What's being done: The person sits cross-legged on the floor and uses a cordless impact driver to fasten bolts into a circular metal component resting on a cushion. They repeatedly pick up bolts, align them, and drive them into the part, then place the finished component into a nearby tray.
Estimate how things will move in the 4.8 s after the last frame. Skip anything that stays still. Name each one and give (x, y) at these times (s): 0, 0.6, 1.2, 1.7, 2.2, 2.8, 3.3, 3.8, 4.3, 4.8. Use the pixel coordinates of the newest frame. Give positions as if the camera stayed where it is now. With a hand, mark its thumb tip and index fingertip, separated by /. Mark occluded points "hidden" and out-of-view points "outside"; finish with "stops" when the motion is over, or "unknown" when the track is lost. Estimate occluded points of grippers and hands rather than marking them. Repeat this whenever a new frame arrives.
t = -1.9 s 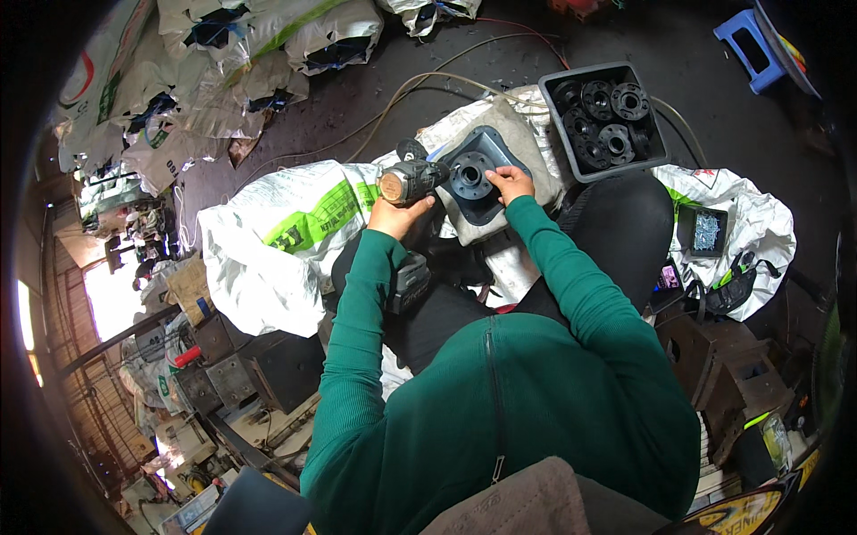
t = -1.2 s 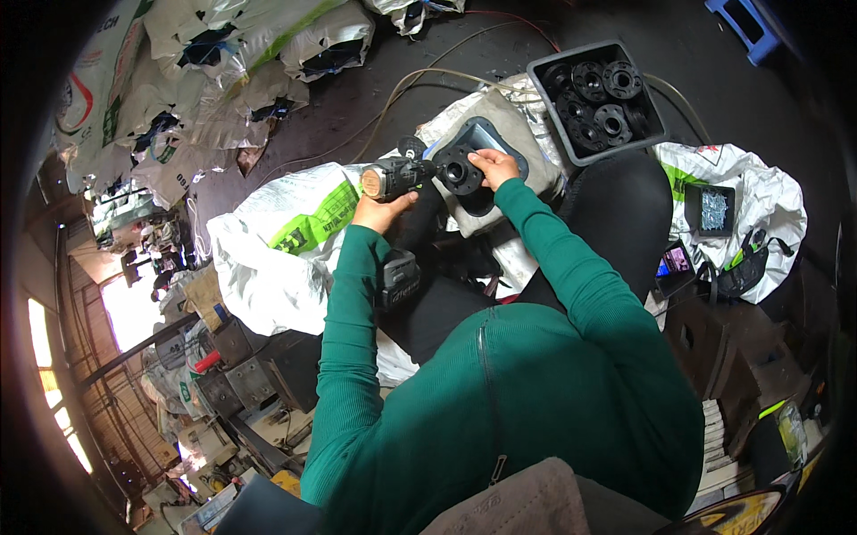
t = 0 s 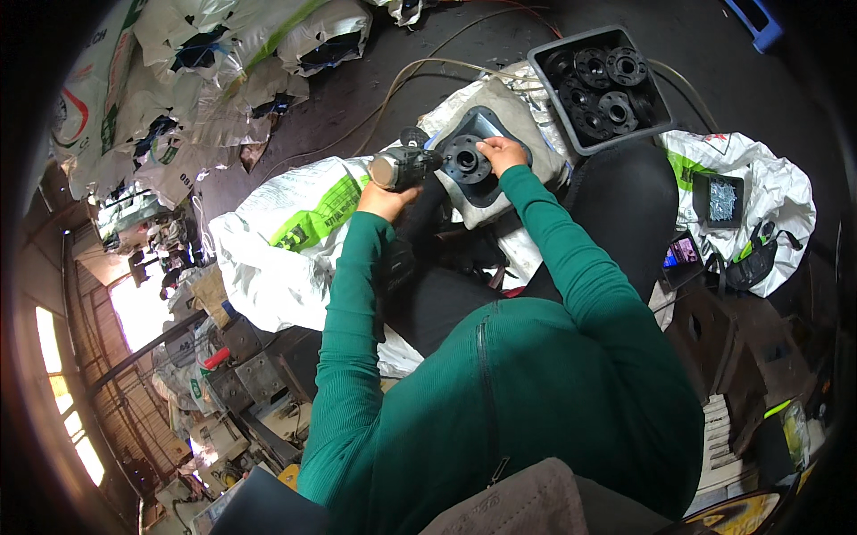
grey cordless drill: (400, 167) (413, 165) (401, 213) (415, 249) (407, 254) (394, 259) (415, 266) (397, 181) (420, 163) (409, 168)
black square plastic horn: (486, 131) (469, 122) (453, 173) (453, 173) (453, 173) (453, 173) (453, 173) (455, 137) (449, 122) (452, 121)
left hand: (417, 191)/(407, 174) (427, 190)/(415, 169) (429, 236)/(411, 211) (444, 273)/(428, 247) (434, 282)/(417, 250) (422, 286)/(406, 259) (433, 289)/(416, 249) (422, 205)/(405, 182) (436, 185)/(424, 162) (429, 189)/(415, 165)
right hand: (475, 146)/(483, 144) (480, 147)/(488, 144) (495, 142)/(496, 128) (487, 177)/(472, 148) (486, 201)/(462, 159) (479, 193)/(468, 190) (479, 198)/(473, 199) (489, 134)/(491, 134) (480, 133)/(480, 135) (478, 134)/(479, 137)

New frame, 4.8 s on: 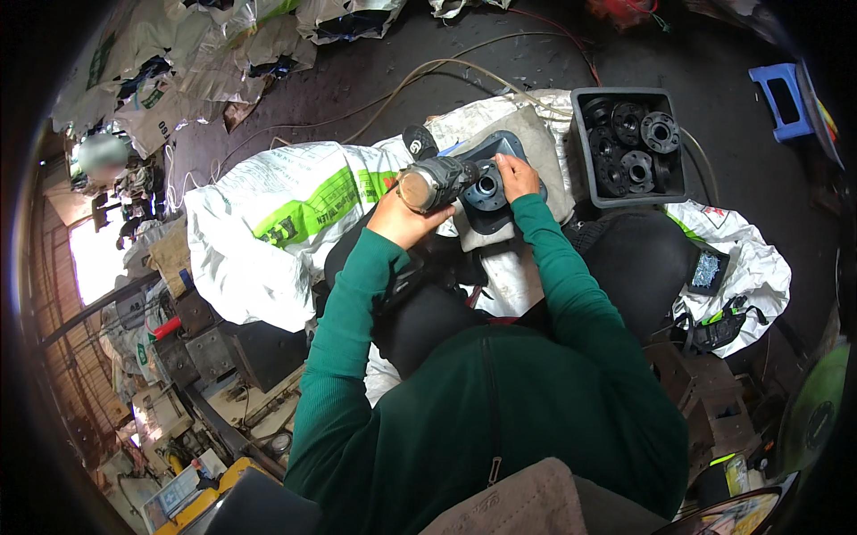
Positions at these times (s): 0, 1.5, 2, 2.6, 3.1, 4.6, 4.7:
grey cordless drill: (431, 185) (360, 234) (393, 214) (393, 221) (398, 211) (451, 183) (451, 181)
black square plastic horn: (498, 151) (487, 165) (487, 160) (485, 160) (487, 158) (500, 166) (500, 166)
left hand: (449, 213)/(437, 182) (391, 265)/(375, 236) (420, 246)/(405, 218) (417, 250)/(400, 221) (423, 241)/(407, 210) (443, 210)/(444, 184) (448, 207)/(448, 182)
right hand: (499, 158)/(496, 160) (495, 163)/(494, 163) (494, 161)/(493, 165) (499, 157)/(492, 165) (495, 156)/(493, 163) (492, 170)/(497, 182) (491, 169)/(497, 180)

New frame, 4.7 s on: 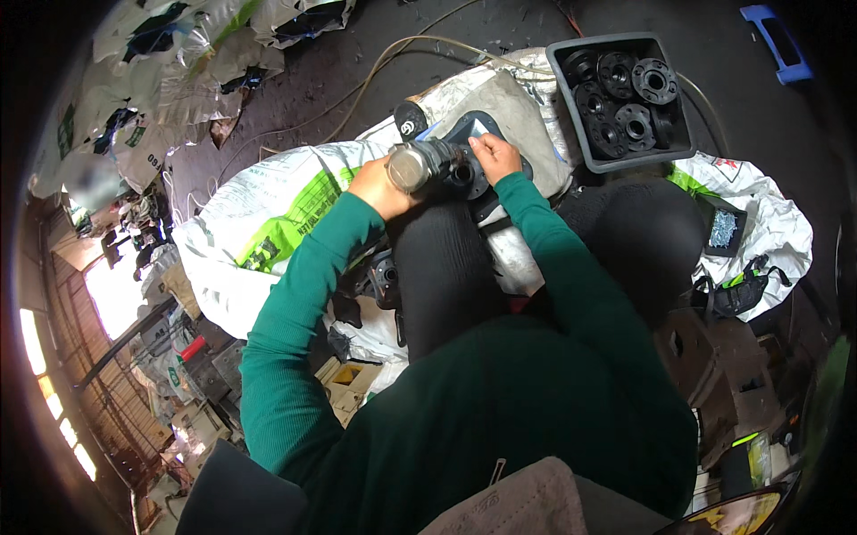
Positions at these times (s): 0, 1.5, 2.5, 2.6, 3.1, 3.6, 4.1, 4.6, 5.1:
grey cordless drill: (422, 166) (370, 291) (396, 202) (401, 198) (411, 199) (412, 197) (362, 278) (369, 307) (370, 311)
black square plastic horn: (478, 138) (469, 194) (474, 145) (476, 146) (473, 144) (467, 146) (472, 152) stops
black round flange: (463, 174) (456, 237) (460, 158) (460, 159) (458, 161) (454, 160) (460, 167) stops
left hand: (422, 194)/(420, 167) (400, 324)/(382, 289) (418, 236)/(404, 203) (419, 235)/(408, 203) (422, 231)/(415, 198) (419, 228)/(405, 191) (376, 308)/(345, 276) (394, 329)/(364, 304) (395, 332)/(372, 307)
right hand: (471, 141)/(480, 152) (475, 222)/(451, 180) (480, 160)/(489, 143) (479, 161)/(487, 144) (473, 157)/(484, 152) (465, 156)/(477, 149) (640, 129)/(647, 116) (705, 216)/(709, 217) (724, 212)/(728, 217)

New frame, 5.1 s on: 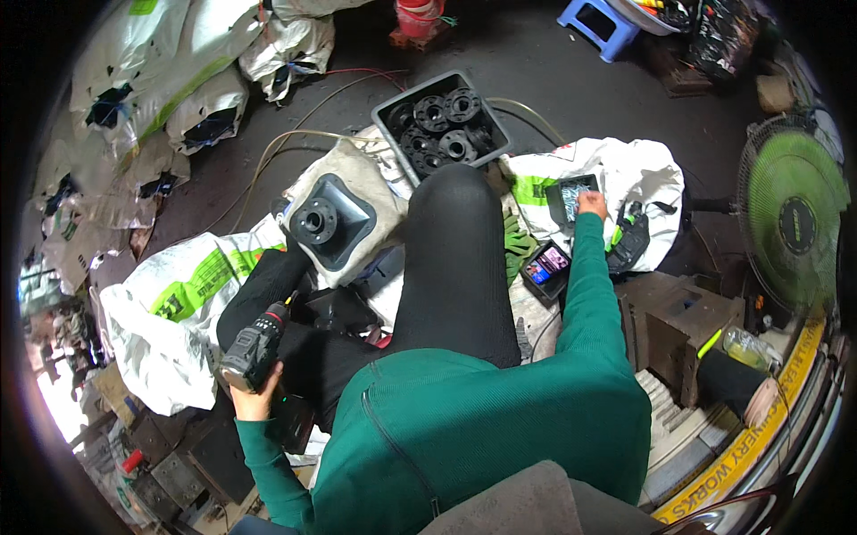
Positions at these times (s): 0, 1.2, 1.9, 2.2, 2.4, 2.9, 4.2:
grey cordless drill: (254, 349) (263, 314) (274, 290) (273, 249) (279, 242) (290, 233) (337, 391)
black square plastic horn: (332, 221) (332, 221) (332, 221) (333, 205) (335, 207) (336, 212) (308, 226)
black round flange: (313, 222) (313, 222) (313, 222) (322, 221) (324, 224) (323, 229) (322, 253)
left hand: (279, 368)/(257, 348) (293, 332)/(266, 303) (293, 305)/(276, 270) (292, 269)/(281, 246) (296, 265)/(284, 239) (299, 259)/(292, 234) (343, 405)/(322, 371)
right hand: (578, 192)/(585, 194) (333, 217)/(328, 213) (340, 215)/(333, 214) (346, 223)/(350, 218) (341, 231)/(347, 224) (327, 245)/(334, 247) (333, 259)/(339, 244)

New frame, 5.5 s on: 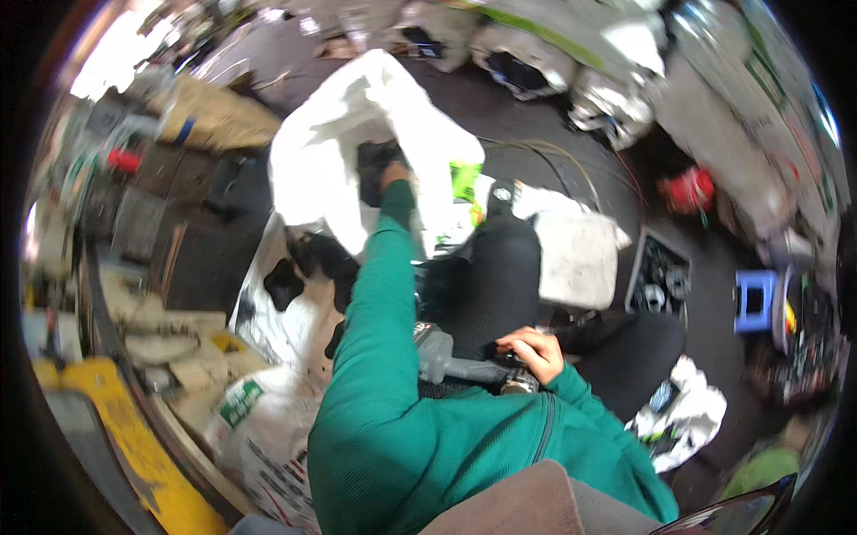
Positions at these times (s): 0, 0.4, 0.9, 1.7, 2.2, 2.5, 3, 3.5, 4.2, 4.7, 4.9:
black square plastic horn: (378, 169) (316, 130) (579, 258) stops
black round flange: (679, 283) (679, 283) (678, 282) (671, 254) (573, 251) (584, 252) stops
left hand: (410, 175)/(394, 167) (263, 154)/(241, 142) (576, 202)/(559, 201) (511, 276)/(518, 259) (507, 273)/(516, 260) (508, 268)/(515, 256) (492, 261)/(498, 249) stops
right hand: (513, 346)/(502, 339) (501, 353)/(496, 344) (683, 295)/(683, 284) (677, 255)/(679, 251) (585, 246)/(585, 244) (598, 246)/(606, 236) (647, 401)/(652, 394) (642, 387)/(649, 382) stops

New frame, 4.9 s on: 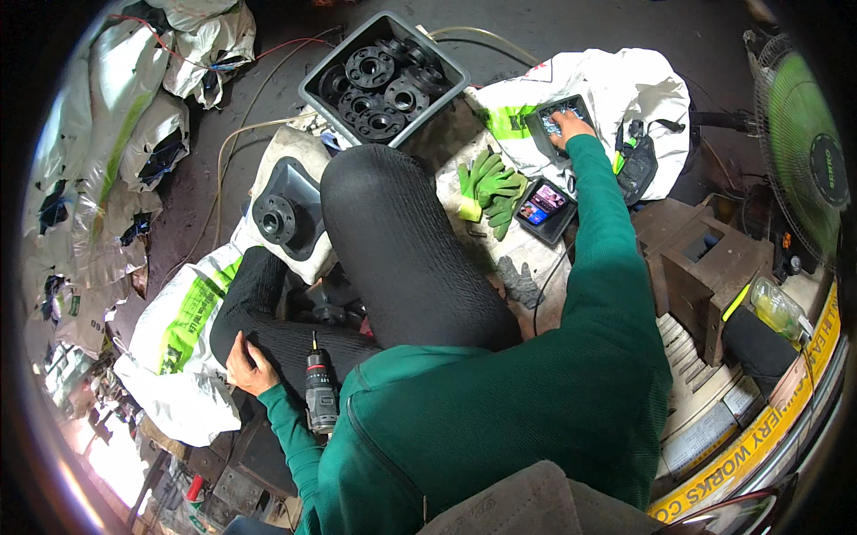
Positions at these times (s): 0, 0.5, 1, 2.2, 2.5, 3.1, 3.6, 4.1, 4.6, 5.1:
bunch of silver screws: hidden hidden (564, 134) (552, 102) (294, 274) (291, 288) (301, 293) hidden hidden hidden
right hand: (554, 138)/(553, 119) (550, 135)/(550, 120) (561, 128)/(563, 121) (550, 86)/(545, 100) (292, 233)/(285, 255) (287, 265)/(283, 278) (293, 280)/(295, 293) (314, 196)/(311, 199) (290, 200)/(301, 196) (282, 198)/(288, 196)

